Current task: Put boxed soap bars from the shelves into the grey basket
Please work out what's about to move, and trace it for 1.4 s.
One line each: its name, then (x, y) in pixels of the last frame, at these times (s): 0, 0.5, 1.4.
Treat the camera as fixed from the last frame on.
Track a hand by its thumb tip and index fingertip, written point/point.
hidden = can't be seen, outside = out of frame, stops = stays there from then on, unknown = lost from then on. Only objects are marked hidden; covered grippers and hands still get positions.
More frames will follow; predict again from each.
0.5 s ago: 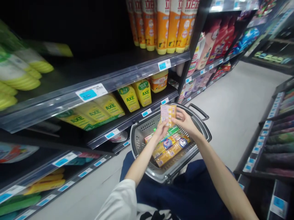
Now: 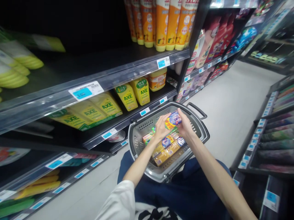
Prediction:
yellow and purple soap pack: (173, 120) (190, 116) (184, 130)
left hand: (175, 126)/(171, 114) (173, 122)/(168, 112) (178, 131)/(180, 127)
right hand: (177, 109)/(176, 112) (197, 108)/(187, 104) (175, 116)/(176, 120)

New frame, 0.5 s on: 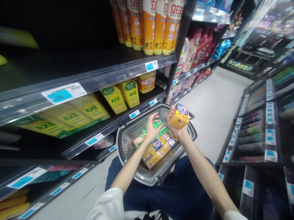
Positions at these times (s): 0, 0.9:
yellow and purple soap pack: (179, 117) (174, 131)
left hand: (164, 124)/(158, 114) (168, 132)/(171, 128)
right hand: (185, 110)/(176, 105) (165, 118)/(166, 121)

